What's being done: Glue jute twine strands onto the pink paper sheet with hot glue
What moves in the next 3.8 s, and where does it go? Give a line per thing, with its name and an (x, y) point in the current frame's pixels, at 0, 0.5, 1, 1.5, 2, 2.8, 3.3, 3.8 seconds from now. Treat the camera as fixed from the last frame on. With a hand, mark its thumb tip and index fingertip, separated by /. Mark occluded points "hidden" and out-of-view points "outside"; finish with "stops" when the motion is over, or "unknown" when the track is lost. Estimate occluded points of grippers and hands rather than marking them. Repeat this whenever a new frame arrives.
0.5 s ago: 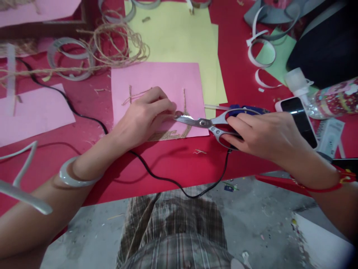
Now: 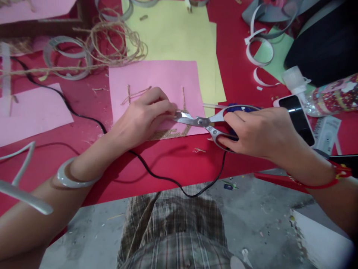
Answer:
metal scissors with gray handles: (204, 122) (203, 123) (203, 122) (202, 122) (203, 122) (288, 74) (299, 60) (299, 60)
left hand: (179, 118)/(175, 116) (178, 117)/(176, 117) (174, 111)/(174, 112) (176, 113)/(173, 112) (176, 112)/(173, 112) (171, 129)/(150, 111) (190, 123)/(193, 110) (142, 93)/(137, 88)
right hand: (219, 132)/(227, 125) (221, 132)/(228, 127) (219, 132)/(225, 125) (221, 131)/(229, 127) (221, 130)/(229, 125) (290, 68)/(291, 76) (220, 69)/(213, 78) (182, 69)/(183, 71)

